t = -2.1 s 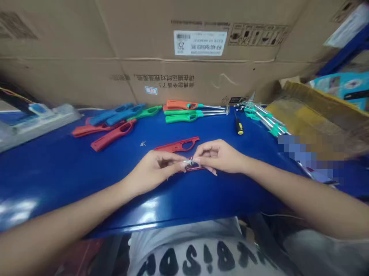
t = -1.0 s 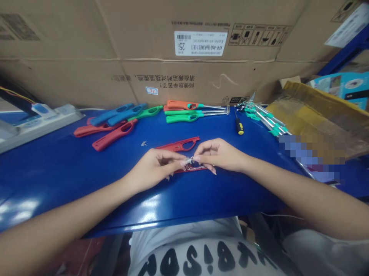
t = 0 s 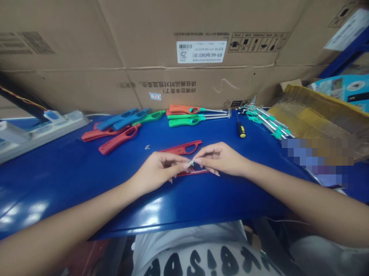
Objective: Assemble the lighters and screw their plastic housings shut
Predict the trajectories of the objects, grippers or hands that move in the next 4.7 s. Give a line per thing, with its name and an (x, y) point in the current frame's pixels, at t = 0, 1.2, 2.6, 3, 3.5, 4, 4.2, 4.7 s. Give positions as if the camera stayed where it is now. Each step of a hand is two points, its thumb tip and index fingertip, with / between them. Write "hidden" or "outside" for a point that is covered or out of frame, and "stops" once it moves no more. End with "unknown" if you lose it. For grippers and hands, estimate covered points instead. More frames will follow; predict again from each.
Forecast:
red lighter body with metal tube: (195, 171) (195, 168) (186, 170) (187, 170) (187, 171) (186, 170) (186, 170) (192, 167)
left hand: (192, 166)/(192, 163) (186, 172)/(187, 170) (181, 175)/(183, 174) stops
right hand: (194, 162)/(193, 163) (194, 156)/(199, 162) (200, 185)/(186, 170) (199, 186)/(186, 170) (201, 187)/(186, 171) (199, 178)/(190, 174) (201, 183)/(187, 174) (200, 163)/(194, 162)

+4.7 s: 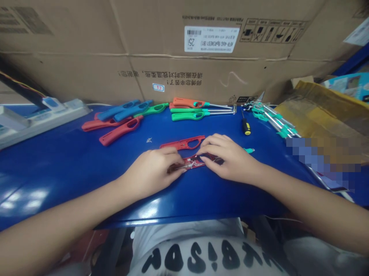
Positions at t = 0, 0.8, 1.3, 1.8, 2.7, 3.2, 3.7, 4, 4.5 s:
left hand: (184, 168)/(183, 168) (189, 174)/(184, 175) (189, 174)/(189, 173) (189, 175)/(186, 175) (189, 175)/(191, 172) (189, 172)/(194, 171) (190, 169)/(192, 169) (191, 170)/(193, 169) (185, 167)/(190, 166)
right hand: (203, 159)/(197, 157) (199, 167)/(195, 164) (200, 168)/(194, 163) (200, 168)/(194, 163) (201, 168)/(195, 165) (201, 166)/(196, 162) (198, 162)/(195, 162) (196, 164)/(194, 162) (218, 159)/(213, 158)

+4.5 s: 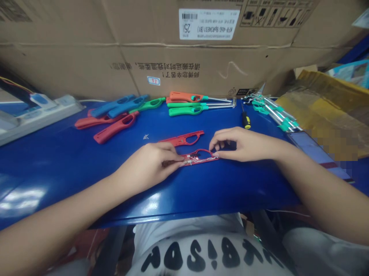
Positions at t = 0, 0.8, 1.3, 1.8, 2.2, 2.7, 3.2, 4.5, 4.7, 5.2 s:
red lighter body with metal tube: (195, 159) (195, 157) (194, 156) (193, 157) (193, 157) (193, 158) (193, 158) (193, 154) (193, 152) (188, 148)
red lighter housing cover: (181, 140) (183, 140) (193, 134) (192, 150) (192, 154) (192, 154) (192, 156) (192, 152) (192, 150) (186, 146)
left hand: (183, 163)/(189, 162) (181, 162)/(182, 160) (174, 143)/(184, 127) (176, 160)/(184, 147) (176, 165)/(181, 155) (177, 164)/(181, 155) (178, 165)/(180, 157) (184, 159)/(182, 156) (183, 156)/(181, 153) (182, 156)/(182, 151)
right hand: (217, 154)/(212, 154) (207, 143)/(198, 141) (210, 131)/(213, 130) (204, 156)/(196, 145) (201, 161)/(195, 149) (201, 160)/(195, 148) (201, 163)/(194, 148) (203, 157)/(200, 153) (202, 155)/(204, 154) (192, 153)/(191, 150)

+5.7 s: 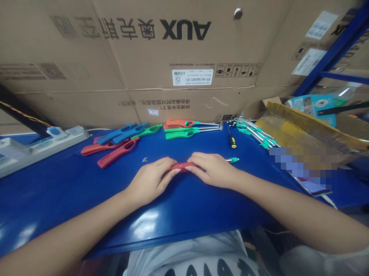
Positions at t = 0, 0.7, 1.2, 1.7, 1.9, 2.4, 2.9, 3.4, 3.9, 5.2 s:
red lighter body with metal tube: (183, 167) (184, 173) (182, 178) (184, 168) (184, 169) (178, 159) (178, 160) (179, 168) (181, 174) (189, 172)
red lighter housing cover: (182, 166) (183, 171) (181, 176) (183, 166) (182, 168) (176, 159) (176, 159) (178, 167) (180, 174) (187, 171)
black and yellow screwdriver: (231, 139) (231, 139) (231, 139) (231, 139) (231, 139) (231, 139) (231, 139) (231, 139) (231, 139) (234, 127)
left hand: (178, 170)/(177, 171) (180, 180)/(181, 168) (182, 184)/(183, 178) (177, 177)/(176, 169) (175, 174)/(178, 168) (171, 165)/(171, 163) (171, 165)/(171, 162) (179, 175)/(172, 181) (176, 181)/(173, 185) (174, 183)/(181, 171)
right hand: (187, 169)/(188, 167) (194, 164)/(202, 173) (192, 177)/(185, 176) (202, 165)/(201, 165) (198, 170)/(200, 168) (211, 153)/(207, 144) (209, 153)/(209, 151) (199, 164)/(196, 162) (197, 171)/(196, 170) (234, 129)/(232, 127)

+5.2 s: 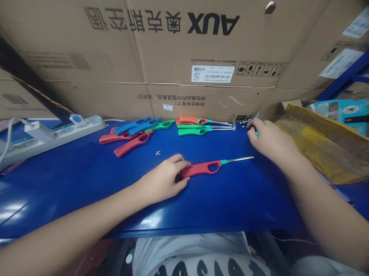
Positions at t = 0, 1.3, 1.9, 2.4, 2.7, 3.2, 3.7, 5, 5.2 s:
red lighter body with metal tube: (203, 169) (209, 174) (212, 171) stops
red lighter housing cover: (201, 168) (208, 172) (210, 169) stops
black and yellow screwdriver: (251, 128) (208, 134) (223, 137) (224, 137) (226, 137) (222, 143) (221, 145) (225, 154) (222, 158)
tiny metal screw: hidden (174, 141) (197, 148) (197, 147) (197, 150) (193, 161) (193, 162) (198, 179) (198, 180)
left hand: (187, 178)/(193, 167) (198, 184)/(201, 171) (199, 187)/(192, 156) (187, 178)/(186, 148) (192, 168)/(190, 139) (195, 168)/(196, 162) (194, 167)/(197, 168) (197, 181)/(201, 183) (198, 183)/(201, 186)
right hand: (251, 130)/(248, 128) (220, 125)/(219, 127) (232, 125)/(232, 131) (233, 125)/(234, 130) (233, 125)/(233, 131) (226, 129)/(226, 135) (225, 132)/(224, 138) (227, 140)/(227, 143) (223, 152)/(221, 150)

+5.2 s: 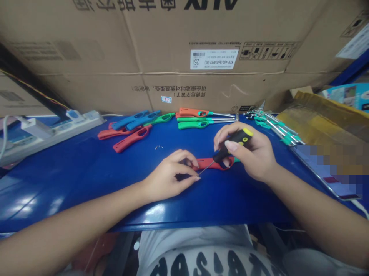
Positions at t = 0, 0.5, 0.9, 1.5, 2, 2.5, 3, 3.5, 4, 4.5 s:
red lighter body with metal tube: (212, 165) (212, 165) (212, 165) (212, 166) (212, 166) (212, 167) (213, 168) (214, 169) (227, 170) (226, 169)
red lighter housing cover: (211, 163) (211, 163) (211, 163) (211, 165) (211, 165) (211, 166) (212, 166) (213, 169) (225, 169) (225, 168)
black and yellow screwdriver: (224, 152) (219, 148) (222, 138) (218, 141) (217, 143) (215, 145) (216, 146) (209, 144) (216, 141) (220, 140)
tiny metal screw: (198, 175) (200, 174) (199, 163) hidden hidden hidden hidden hidden hidden hidden
left hand: (199, 178)/(202, 180) (200, 178)/(203, 180) (201, 179)/(200, 150) (198, 176)/(201, 160) (199, 177)/(200, 163) (201, 179)/(200, 166) (202, 181)/(200, 171) (204, 182)/(200, 172) (210, 178)/(211, 167) (212, 178)/(218, 164)
right hand: (224, 144)/(223, 142) (220, 149)/(220, 125) (221, 142)/(228, 114) (215, 148)/(222, 121) (213, 153)/(220, 126) (211, 155)/(213, 128) (211, 157)/(210, 126) (208, 155)/(199, 125) (201, 149)/(204, 129) (224, 134)/(206, 118)

